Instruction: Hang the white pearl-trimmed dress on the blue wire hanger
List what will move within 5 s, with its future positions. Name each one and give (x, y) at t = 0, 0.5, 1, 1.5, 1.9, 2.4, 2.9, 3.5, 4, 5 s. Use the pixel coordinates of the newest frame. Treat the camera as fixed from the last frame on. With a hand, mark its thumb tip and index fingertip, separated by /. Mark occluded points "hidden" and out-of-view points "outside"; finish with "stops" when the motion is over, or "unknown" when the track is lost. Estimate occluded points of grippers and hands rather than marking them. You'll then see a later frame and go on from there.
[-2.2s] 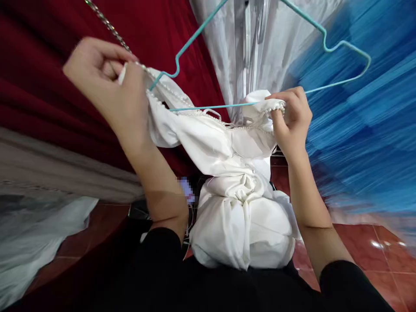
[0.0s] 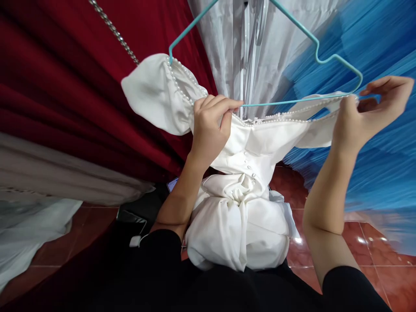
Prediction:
blue wire hanger: (254, 105) (252, 106) (249, 115) (245, 104) (242, 103) (238, 101) (248, 104) (242, 104) (243, 105) (248, 105)
left hand: (234, 109)/(245, 108) (236, 111)/(248, 108) (244, 114)/(252, 115) (236, 112)/(245, 104) (194, 82)/(178, 51) (138, 109)/(135, 98) (244, 108)/(251, 100) (237, 113)/(245, 104) (234, 114)/(248, 104) (115, 83)/(113, 99)
right hand: (353, 104)/(368, 92) (333, 46)/(334, 31) (255, 115)/(253, 112) (251, 108)/(250, 106) (250, 105)/(250, 105) (253, 103)/(254, 101) (255, 111)/(252, 102) (303, 84)/(309, 51) (365, 92)/(363, 87) (268, 108)/(260, 102)

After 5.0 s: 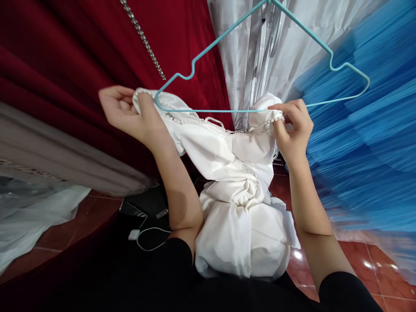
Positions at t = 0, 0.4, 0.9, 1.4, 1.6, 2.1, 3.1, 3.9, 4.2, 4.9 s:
white pearl-trimmed dress: (240, 182) (244, 182) (245, 180) (250, 181) stops
blue wire hanger: (257, 111) (259, 113) (262, 111) (259, 112) (256, 110) (258, 113) (250, 113) (240, 115) (246, 112) (251, 111)
left hand: (139, 84)/(134, 98) (209, 61)/(210, 53) (242, 111)/(258, 112) (241, 114)/(257, 115) (241, 112)/(256, 112) (245, 114)/(258, 111) (134, 74)/(141, 77) (234, 126)/(239, 114) (241, 117)/(250, 110) (248, 125)/(247, 117)
right hand: (276, 115)/(268, 109) (277, 119)/(269, 112) (312, 123)/(309, 109) (352, 55)/(339, 44) (289, 99)/(287, 83) (264, 122)/(261, 113) (268, 116)/(260, 111) (265, 116)/(256, 116) (259, 118)/(254, 111) (319, 88)/(327, 63)

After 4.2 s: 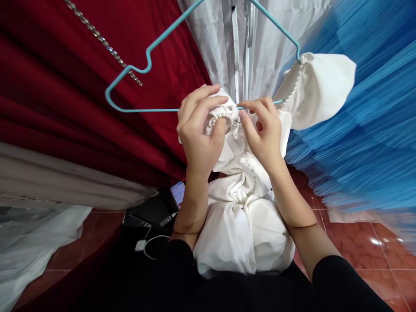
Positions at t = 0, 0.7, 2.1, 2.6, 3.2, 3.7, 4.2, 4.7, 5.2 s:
blue wire hanger: (229, 108) (236, 107) (244, 104) (242, 105) stops
left hand: (224, 115)/(232, 106) (235, 122)/(233, 113) (243, 124)/(245, 106) (128, 118)/(114, 112) (184, 68)/(191, 67) (225, 106)/(235, 107) (226, 110)/(238, 110) (224, 107)/(231, 110) (227, 109)/(237, 109)
right hand: (243, 113)/(238, 106) (302, 74)/(306, 46) (257, 113)/(249, 101) (258, 107)/(250, 103) (257, 111)/(249, 106) (310, 106)/(321, 87) unknown

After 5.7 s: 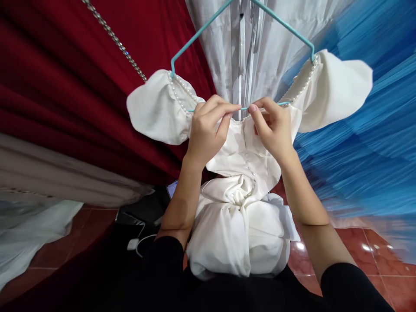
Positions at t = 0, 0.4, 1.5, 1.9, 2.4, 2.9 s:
left hand: (234, 113)/(243, 111) (181, 91)/(168, 66) (225, 118)/(234, 110) (222, 118)/(228, 115) (221, 116)/(230, 114) (219, 124)/(219, 115)
right hand: (249, 109)/(248, 115) (242, 113)/(247, 115) (263, 105)/(266, 89) (325, 64)/(325, 33) (348, 112)/(356, 98) (271, 106)/(262, 103)

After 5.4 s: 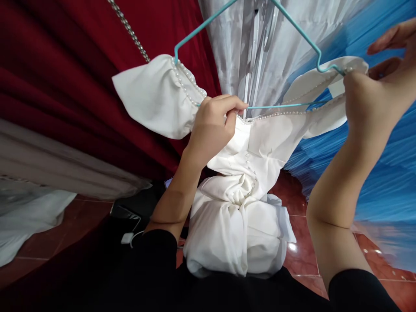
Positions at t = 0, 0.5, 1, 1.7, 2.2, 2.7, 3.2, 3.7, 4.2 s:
left hand: (237, 111)/(252, 113) (241, 111)/(255, 111) (244, 110)/(258, 109) (165, 79)/(173, 63) (144, 93)/(141, 75) (147, 93)/(165, 73) (157, 119)/(157, 104) (220, 136)/(229, 136) (245, 114)/(253, 107)
right hand: (363, 74)/(369, 46) (323, 54)/(339, 14) (263, 112)/(257, 108) (263, 109)/(259, 109) (263, 109)/(260, 110) (263, 109)/(260, 111) (262, 108)/(260, 110) (258, 108)/(258, 109) (281, 100)/(283, 86)

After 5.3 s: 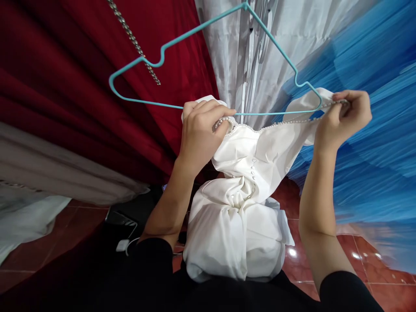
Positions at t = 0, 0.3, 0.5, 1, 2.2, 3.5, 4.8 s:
blue wire hanger: (231, 114) (237, 113) (239, 114) (252, 114) (252, 114) (253, 114) (245, 113)
left hand: (225, 121)/(236, 117) (227, 120)/(238, 117) (229, 121)/(239, 118) (221, 122)/(226, 110) (202, 84)/(214, 70) (237, 115)/(251, 118) (135, 68)/(155, 72)
right hand: (341, 106)/(331, 101) (333, 130)/(330, 122) (279, 134)/(273, 123) (272, 120)/(265, 112) (272, 119)/(263, 114) (347, 59)/(330, 60) (260, 112)/(257, 113)

